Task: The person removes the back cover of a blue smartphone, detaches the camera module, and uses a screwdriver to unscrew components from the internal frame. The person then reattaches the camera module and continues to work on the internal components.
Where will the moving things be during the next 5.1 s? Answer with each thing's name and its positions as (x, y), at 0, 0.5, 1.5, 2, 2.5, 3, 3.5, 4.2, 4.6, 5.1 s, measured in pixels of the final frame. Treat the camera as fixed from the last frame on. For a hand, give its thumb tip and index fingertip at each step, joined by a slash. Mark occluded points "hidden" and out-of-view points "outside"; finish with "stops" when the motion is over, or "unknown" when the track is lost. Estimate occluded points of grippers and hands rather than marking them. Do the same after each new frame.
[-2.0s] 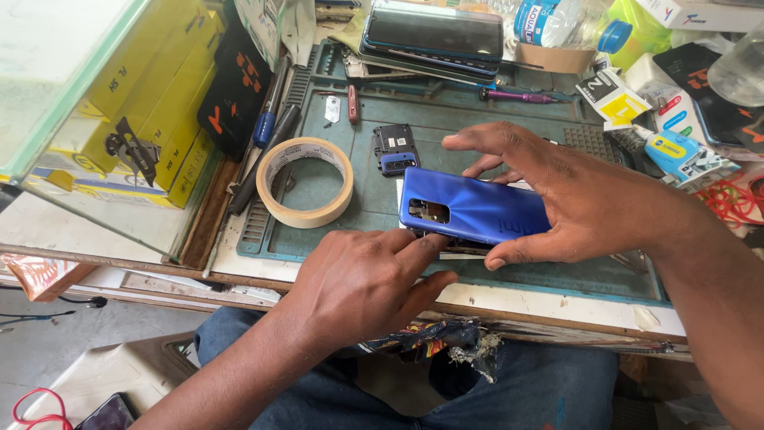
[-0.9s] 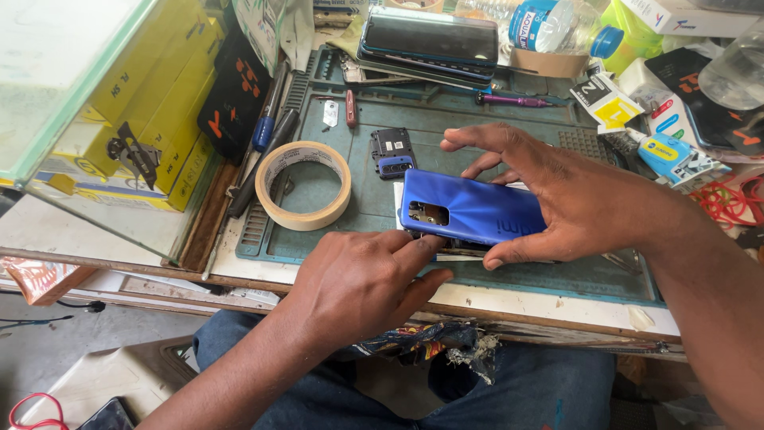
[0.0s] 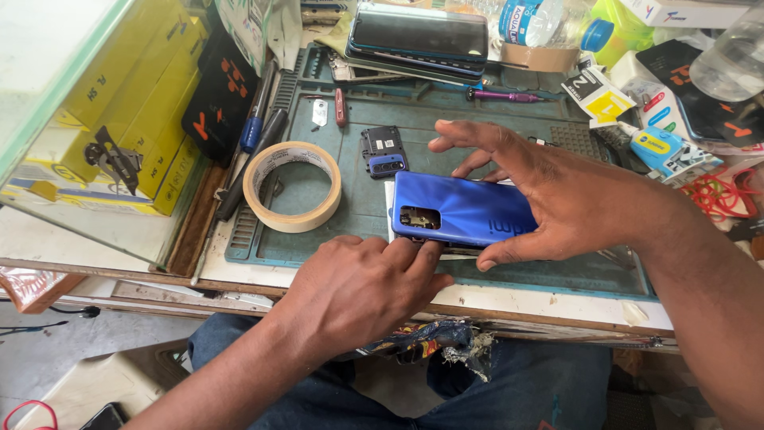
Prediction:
left hand: (441, 288)/(421, 253) (417, 283)/(413, 262) (415, 277)/(421, 249) (426, 278)/(431, 246) (421, 246)/(417, 154) (415, 253)/(414, 155) (415, 238)/(419, 149) (419, 232)/(411, 150) (417, 235)/(410, 152) (418, 245)/(412, 146)
right hand: (482, 273)/(440, 123) (483, 275)/(438, 132) (487, 271)/(445, 131) (482, 273)/(433, 153) (481, 272)/(434, 155) (480, 264)/(433, 161) (483, 270)/(451, 192) (463, 277)/(442, 237) (457, 277)/(438, 239) (465, 272)/(464, 239)

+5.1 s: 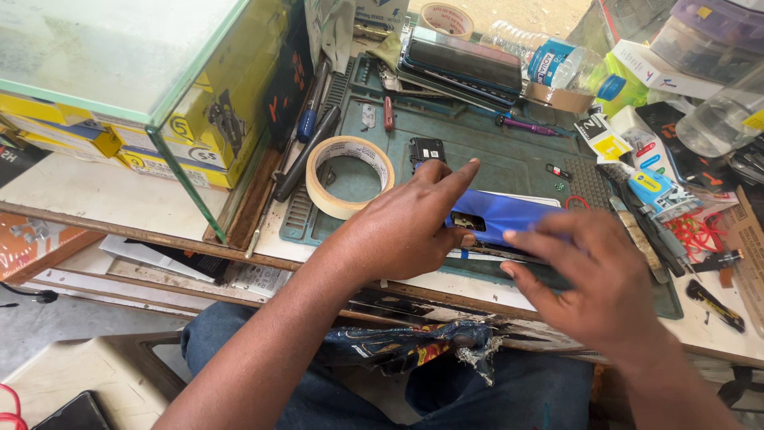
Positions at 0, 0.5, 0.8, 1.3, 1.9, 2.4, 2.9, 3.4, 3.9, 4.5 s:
left hand: (469, 241)/(472, 155) (467, 243)/(472, 153) (468, 243)/(471, 150) (467, 240)/(474, 138) (480, 301)/(476, 251) (491, 299)/(476, 245) (496, 297)/(471, 249) (494, 293)/(470, 255) (492, 292)/(466, 261) (494, 294)/(461, 265)
right hand: (510, 268)/(516, 237) (511, 261)/(500, 187) (516, 258)/(506, 193) (523, 255)/(512, 190) (522, 257)/(521, 186) (521, 257)/(527, 187) (522, 257)/(531, 190) (521, 256)/(538, 188) stops

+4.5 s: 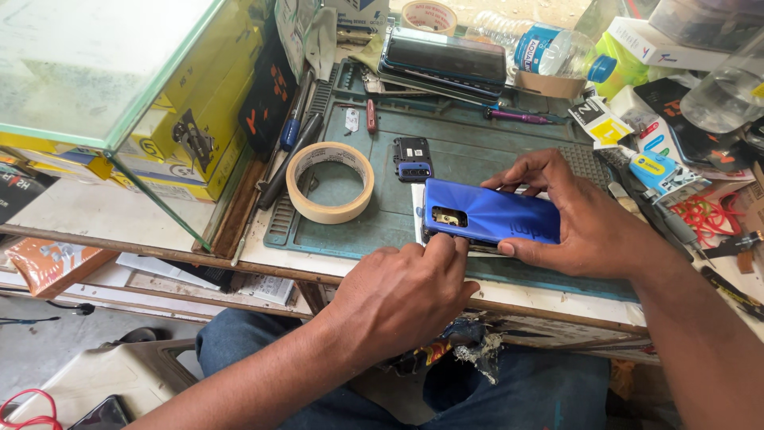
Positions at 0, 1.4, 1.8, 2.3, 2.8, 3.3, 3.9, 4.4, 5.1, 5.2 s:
blue phone back cover: (492, 215) (492, 219) (494, 227) (503, 231) (500, 231) (505, 230) (512, 235) (495, 222) (472, 207) (466, 201)
opened black smartphone body: (482, 246) (476, 251) (479, 252) hidden hidden hidden hidden (477, 245) (471, 264) (480, 264)
black and blue camera module cover: (412, 159) (412, 159) (412, 159) (412, 159) (418, 158) (498, 165) stops
left hand: (473, 289)/(441, 262) (445, 266)/(416, 183) (448, 254)/(436, 198) (410, 165)/(468, 150) (409, 166)/(430, 139) (502, 155)/(504, 144) (474, 277)/(504, 176) (448, 237)/(503, 174) (517, 238)/(437, 189) (523, 229)/(430, 177)
right hand: (503, 250)/(516, 177) (504, 260)/(510, 190) (510, 272)/(501, 195) (522, 276)/(519, 205) (520, 277)/(521, 212) (520, 274)/(526, 216) (530, 281)/(527, 210) (505, 264)/(522, 208) (510, 223)/(497, 202) (507, 229)/(490, 209)

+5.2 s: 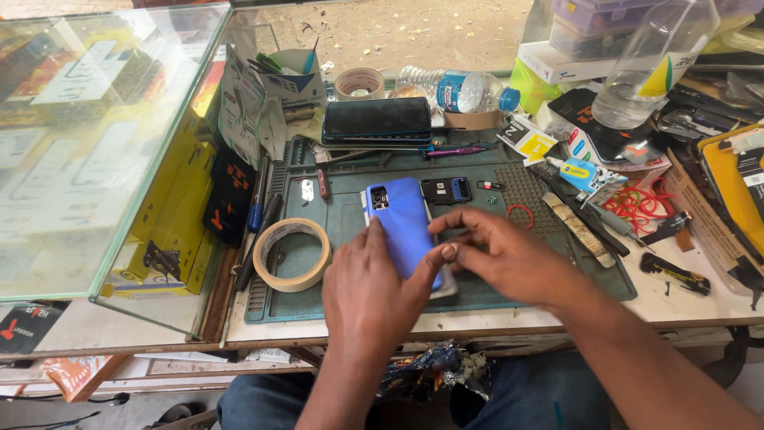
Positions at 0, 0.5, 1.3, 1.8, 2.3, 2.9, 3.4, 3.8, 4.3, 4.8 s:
blue phone back cover: (405, 233) (391, 230) (446, 259) (445, 262) (448, 262) (440, 260) stops
thin braided cord: hidden hidden hidden hidden hidden (617, 421) (552, 413) (540, 404) (531, 377) (514, 377)
left hand: (448, 251)/(367, 219) (412, 263)/(353, 203) (423, 301)/(444, 211) (429, 299)/(452, 215) (434, 297)/(449, 221) outside/(559, 377) (483, 393)/(493, 342) (424, 360)/(429, 311) (384, 349)/(388, 297) (331, 370)/(339, 317)
right hand: (446, 250)/(430, 233) (469, 261)/(452, 235) (570, 217)/(561, 197) (597, 232)/(591, 217) (611, 404)/(622, 404) outside (730, 352)/(706, 376) (629, 373)/(602, 377) (624, 392)/(609, 386) (548, 295)/(542, 255)

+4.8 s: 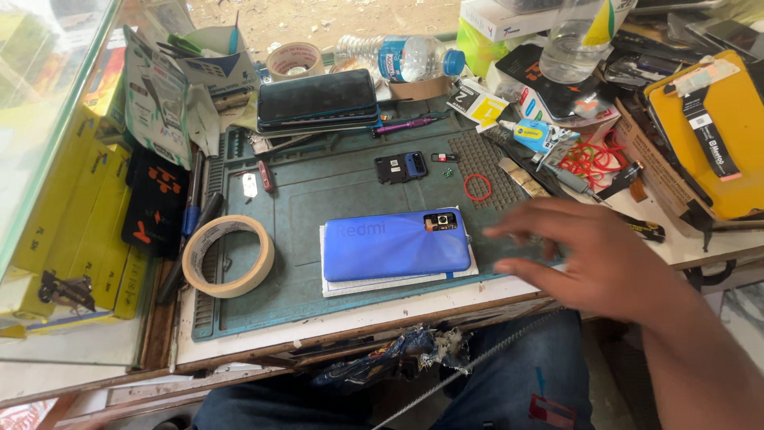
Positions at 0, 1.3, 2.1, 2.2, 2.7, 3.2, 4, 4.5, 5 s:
blue phone back cover: (396, 245) (408, 232) (418, 217) (417, 215) (422, 215) (423, 220) (420, 217) stops
thin braided cord: (474, 364) (435, 361) stops
left hand: (284, 386)/(290, 325) (404, 257)/(402, 207) (410, 234)/(409, 207) (409, 235)/(409, 206) (412, 244)/(418, 198) (412, 250)/(414, 201) (407, 243)/(406, 200) (405, 240)/(402, 197) (400, 239)/(401, 199)
right hand: (504, 272)/(495, 231) (476, 248)/(468, 204) (450, 240)/(447, 230) (451, 239)/(450, 235) (451, 234)/(453, 232) (450, 238)/(451, 233) (444, 237)/(447, 236) (442, 239)/(444, 232) (439, 240)/(445, 237)

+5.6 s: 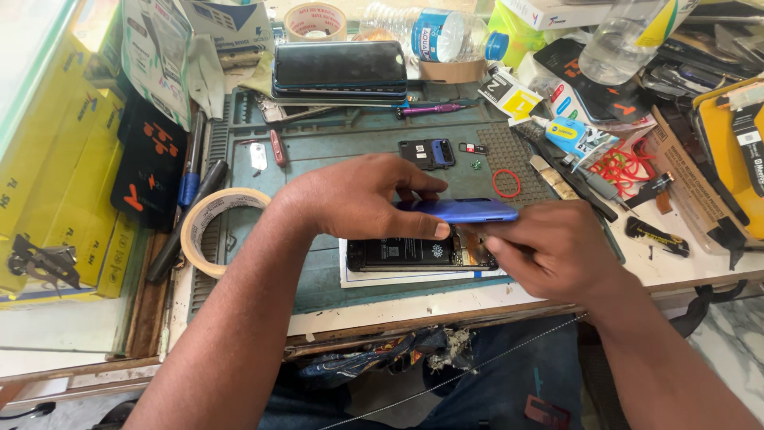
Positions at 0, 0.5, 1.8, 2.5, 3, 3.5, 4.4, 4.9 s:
blue phone back cover: (448, 211) (438, 234) (440, 229) (451, 225) (453, 219) (451, 220) (454, 207) (478, 203)
black and blue camera module cover: (426, 154) (426, 154) (523, 172) (550, 235) (522, 249) (508, 231) (494, 243) (493, 242)
left hand: (445, 240)/(437, 188) (424, 281)/(458, 192) (442, 306)/(451, 186) (452, 267)/(454, 183) (450, 257)/(461, 171) (451, 261)/(465, 161) (455, 233)/(433, 202) (476, 216)/(452, 183)
right hand: (490, 243)/(487, 238) (532, 241)/(529, 232) (535, 209)/(533, 142) (554, 269)/(569, 208) (547, 272)/(542, 245) (526, 245)/(534, 219) (513, 279)/(527, 238) (514, 283)/(525, 244)

